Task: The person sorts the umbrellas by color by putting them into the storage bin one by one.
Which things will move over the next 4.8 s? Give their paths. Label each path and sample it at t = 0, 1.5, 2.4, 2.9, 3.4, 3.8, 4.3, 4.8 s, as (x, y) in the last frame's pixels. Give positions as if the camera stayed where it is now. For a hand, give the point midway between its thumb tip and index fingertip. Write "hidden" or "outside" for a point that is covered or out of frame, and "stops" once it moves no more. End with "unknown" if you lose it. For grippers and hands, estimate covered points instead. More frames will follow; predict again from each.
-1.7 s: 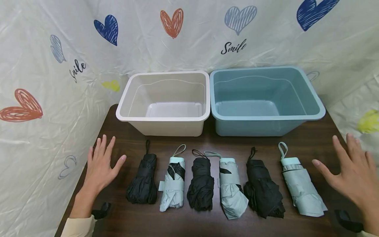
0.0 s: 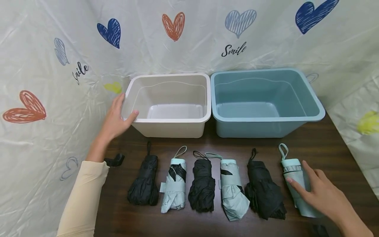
light blue folded umbrella: (299, 186) (299, 185) (304, 181) (315, 172) (325, 148) (312, 118) (297, 94) (278, 89)
right hand: (304, 169) (305, 177) (309, 171) (318, 159) (322, 134) (314, 105) (298, 88) (282, 90)

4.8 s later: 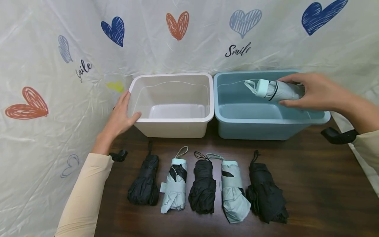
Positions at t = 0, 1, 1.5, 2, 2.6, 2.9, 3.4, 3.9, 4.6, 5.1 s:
light blue folded umbrella: (283, 91) (257, 116) stops
right hand: (286, 92) (290, 118) (283, 142) (276, 163) (270, 175) (268, 177) (267, 178) (266, 178) (268, 177) (270, 174)

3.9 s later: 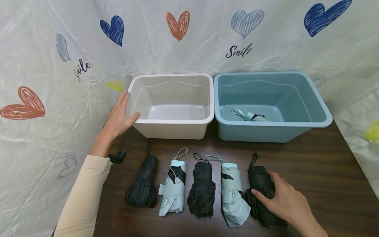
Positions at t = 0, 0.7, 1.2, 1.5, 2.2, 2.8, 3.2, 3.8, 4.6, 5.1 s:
black folded umbrella: (264, 196) (265, 196) (267, 192) (268, 185) (267, 170) (260, 145) (253, 125) (232, 102) (200, 85) (184, 91)
right hand: (266, 180) (268, 179) (270, 176) (271, 170) (269, 155) (262, 131) (255, 112) (231, 89) (198, 76) (183, 87)

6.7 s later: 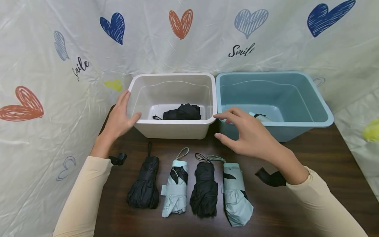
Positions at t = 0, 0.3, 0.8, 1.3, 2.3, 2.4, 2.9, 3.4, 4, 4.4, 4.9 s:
light blue folded umbrella: (236, 194) (236, 194) (236, 194) (236, 194) (236, 196) (236, 196) (235, 196) (236, 196) (237, 197) (242, 196) (247, 191)
right hand: (221, 127) (226, 136) (240, 154) (240, 173) (239, 180) (239, 181) (238, 181) (239, 182) (239, 183) (243, 183) (248, 179)

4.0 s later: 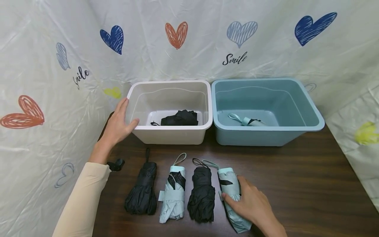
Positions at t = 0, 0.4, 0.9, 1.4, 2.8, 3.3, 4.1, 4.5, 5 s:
light blue folded umbrella: (233, 199) (238, 198) (242, 193) (246, 188) (266, 150) (279, 120) (272, 94) (270, 94) (260, 112)
right hand: (236, 187) (240, 186) (244, 182) (247, 176) (270, 143) (284, 115) (277, 94) (276, 94) (278, 96)

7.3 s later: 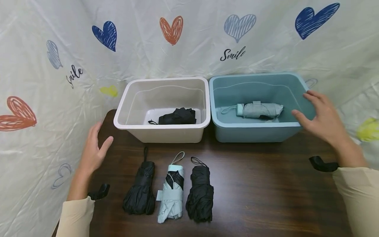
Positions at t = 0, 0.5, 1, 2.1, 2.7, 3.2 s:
left hand: (113, 129) (128, 159) (145, 173) (147, 183) stops

